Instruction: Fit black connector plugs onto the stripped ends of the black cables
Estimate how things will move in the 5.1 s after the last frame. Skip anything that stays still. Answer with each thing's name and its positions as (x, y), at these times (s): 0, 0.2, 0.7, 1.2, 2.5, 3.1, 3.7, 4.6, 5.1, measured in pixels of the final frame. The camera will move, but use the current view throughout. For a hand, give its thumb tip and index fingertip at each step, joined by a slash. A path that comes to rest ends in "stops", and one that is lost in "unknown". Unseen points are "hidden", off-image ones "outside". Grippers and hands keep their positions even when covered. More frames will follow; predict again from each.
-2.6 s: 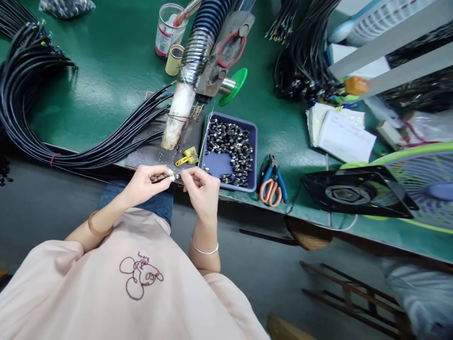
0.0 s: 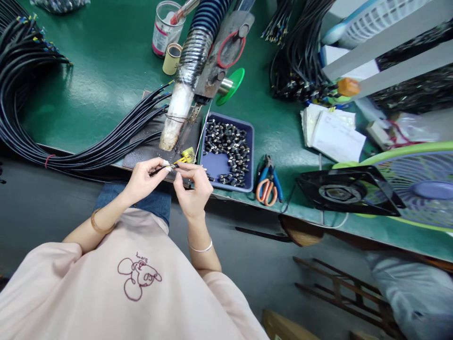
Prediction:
black connector plug: (176, 166) (176, 164) (176, 163) (177, 164) (176, 164) (176, 164) (178, 170) (179, 177) (177, 167)
thin silver solder wire: (202, 135) (203, 132) (204, 130) (203, 129) (201, 129) (201, 128) (194, 134) (207, 166) (201, 139)
left hand: (171, 170)/(169, 172) (173, 169)/(171, 169) (176, 169)/(170, 168) (176, 167)/(170, 165) (172, 169)/(170, 170) (169, 167)/(172, 167) (173, 177)/(173, 179) (173, 185)/(174, 181) (175, 172)/(171, 172)
right hand: (179, 173)/(177, 180) (177, 173)/(176, 180) (178, 171)/(177, 179) (176, 170)/(176, 177) (177, 169)/(176, 174) (176, 170)/(175, 175) (180, 175)/(178, 177) (219, 179)/(219, 175) (178, 176)/(178, 179)

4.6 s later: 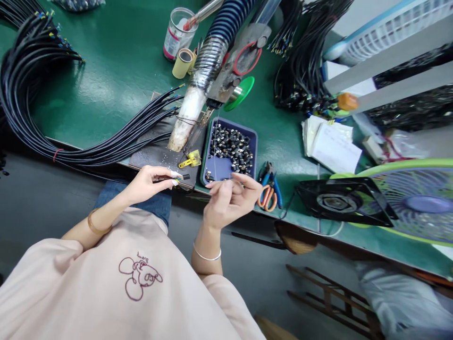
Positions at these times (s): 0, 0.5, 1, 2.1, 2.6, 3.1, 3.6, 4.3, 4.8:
black cable: (161, 178) (162, 170) (163, 168) (163, 171) (163, 168) (163, 170) (159, 203) hidden hidden
black connector plug: (185, 177) (184, 167) (184, 164) (184, 167) (184, 164) (183, 166) (173, 212) hidden hidden
black cable: hidden hidden hidden hidden hidden hidden hidden (135, 115) (150, 209)
thin silver solder wire: (215, 167) (210, 140) (212, 134) (211, 135) (207, 131) (207, 136) (211, 142) (229, 148) (228, 123)
left hand: (180, 185)/(181, 181) (182, 171)/(178, 172) (178, 167)/(176, 171) (176, 169)/(175, 175) (175, 166)/(175, 171) (175, 169)/(173, 174) (168, 205)/(164, 209) (132, 132)/(130, 133) (141, 210)/(140, 206)
right hand: (227, 181)/(227, 177) (185, 176)/(184, 179) (186, 172)/(185, 177) (184, 175)/(182, 177) (184, 168)/(181, 170) (183, 173)/(181, 177) (204, 174)/(203, 176) (213, 187)/(213, 179) (219, 154)/(220, 157)

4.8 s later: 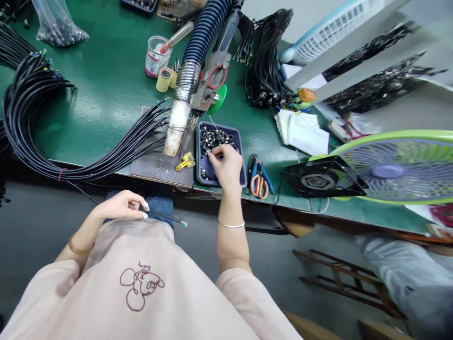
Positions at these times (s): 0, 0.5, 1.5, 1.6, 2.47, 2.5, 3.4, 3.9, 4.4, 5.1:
black cable: (157, 214) (169, 190) (165, 179) (165, 180) (164, 183) (164, 183) (161, 180) (163, 180) (163, 179) (163, 175)
black connector plug: hidden (214, 156) (192, 173) (193, 173) (183, 177) (183, 177) (184, 175) (182, 175) (183, 175) (181, 169)
thin silver solder wire: (214, 127) (212, 132) (205, 146) (206, 145) (202, 138) (202, 138) (201, 146) (198, 142) (199, 143) (202, 143)
left hand: (149, 217)/(147, 213) (179, 191)/(181, 193) (182, 179)/(175, 176) (182, 179)/(176, 177) (178, 181)/(176, 185) (178, 181)/(177, 185) (181, 178)/(173, 180) (183, 178)/(174, 181) (185, 175)/(173, 178) (185, 169)/(175, 173)
right hand: (211, 154)/(213, 157) (209, 157)/(211, 160) (194, 176)/(193, 178) (196, 178)/(194, 179) (186, 177)/(183, 179) (184, 178)/(181, 179) (189, 183)/(185, 181) (183, 181)/(183, 181) (186, 182)/(186, 182) (183, 178)/(184, 181)

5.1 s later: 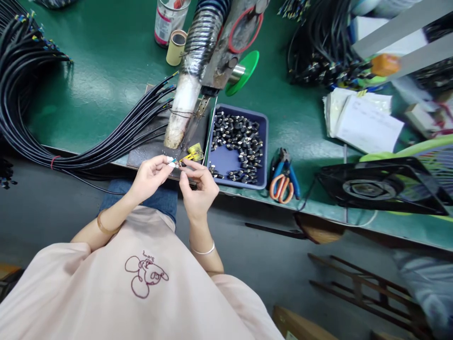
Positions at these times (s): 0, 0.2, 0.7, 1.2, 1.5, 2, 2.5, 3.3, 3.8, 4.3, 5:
black cable: (159, 169) (160, 168) (160, 165) (159, 167) (159, 170) (157, 174) (157, 172) (160, 167) (159, 169) (159, 176) (156, 182)
black connector plug: (181, 163) (182, 162) (181, 161) (181, 164) (182, 167) (179, 168) (179, 166) (180, 161) (179, 165) (181, 171) (180, 182)
thin silver solder wire: (210, 132) (211, 131) (210, 131) (213, 128) (210, 131) (209, 134) (208, 133) (207, 129) (207, 131) (204, 134) (200, 139)
left hand: (183, 165)/(174, 168) (184, 163)/(175, 167) (184, 159)/(175, 165) (182, 163)/(172, 168) (184, 168)/(174, 169) (181, 169)/(172, 171) (181, 166)/(172, 171) (182, 160)/(174, 166) (180, 166)/(172, 169) (180, 176)/(176, 176) (171, 181)/(171, 183)
right hand: (183, 173)/(183, 177) (183, 172)/(183, 176) (181, 168)/(181, 172) (182, 172)/(182, 178) (184, 172)/(184, 176) (182, 172)/(179, 176) (181, 172)/(179, 177) (181, 167)/(179, 171) (179, 173)/(178, 177) (183, 176)/(183, 178) (182, 183)/(190, 186)

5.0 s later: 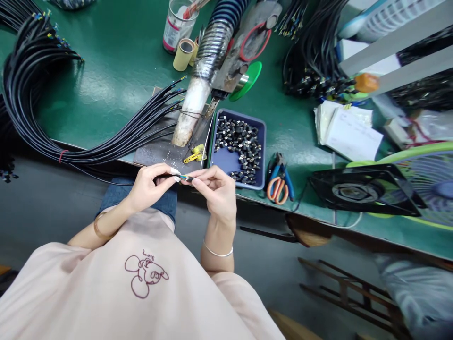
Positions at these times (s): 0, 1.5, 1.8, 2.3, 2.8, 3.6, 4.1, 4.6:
black cable: (163, 178) (166, 168) (167, 165) (169, 159) (169, 157) (170, 165) (165, 171) (165, 176)
black connector plug: (187, 178) (185, 166) (186, 163) (189, 158) (189, 158) (191, 166) (188, 171) (187, 172)
thin silver solder wire: (208, 137) (213, 131) (215, 129) (218, 126) (225, 123) (222, 128) (216, 136) (215, 145)
left hand: (178, 178)/(178, 180) (182, 169)/(176, 170) (181, 168)/(179, 169) (185, 161)/(180, 164) (186, 160)/(182, 165) (185, 170)/(180, 175) (187, 173)/(180, 172) (182, 174)/(178, 175)
right hand: (190, 178)/(196, 183) (186, 168)/(186, 172) (187, 167)/(185, 171) (189, 163)/(187, 167) (191, 163)/(189, 168) (207, 165)/(202, 166) (191, 172)/(186, 171) (190, 180)/(182, 172)

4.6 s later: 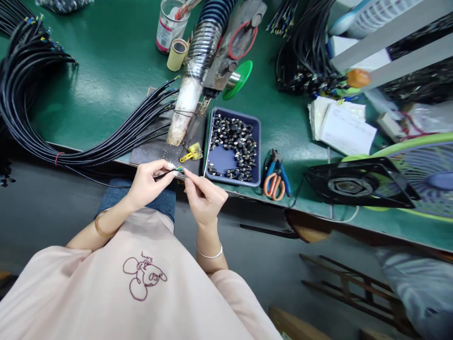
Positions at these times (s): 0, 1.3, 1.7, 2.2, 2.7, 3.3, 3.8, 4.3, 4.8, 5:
black cable: (161, 176) (163, 178) (160, 174) (161, 174) (161, 172) (159, 172) (160, 171) (164, 165) stops
black connector plug: (183, 171) (179, 177) (182, 174) (184, 171) (183, 169) (181, 170) (183, 166) (183, 160) stops
thin silver solder wire: (209, 144) (206, 148) (207, 141) (209, 138) (210, 136) (208, 137) (207, 138) (212, 130) (211, 126) (211, 124)
left hand: (178, 174)/(174, 175) (181, 183)/(173, 185) (182, 176)/(175, 175) (183, 175)/(175, 176) (181, 173)/(177, 171) (177, 172)/(175, 173) (174, 170)/(170, 174) (177, 163)/(172, 167) (177, 160)/(173, 165) (176, 160)/(174, 163)
right hand: (186, 179)/(178, 171) (183, 180)/(175, 177) (182, 177)/(180, 173) (187, 170)/(181, 174) (186, 168)/(180, 167) (187, 174)/(178, 170) (215, 172)/(215, 168) (183, 167)/(180, 170) (185, 161)/(182, 167) (184, 162)/(180, 165)

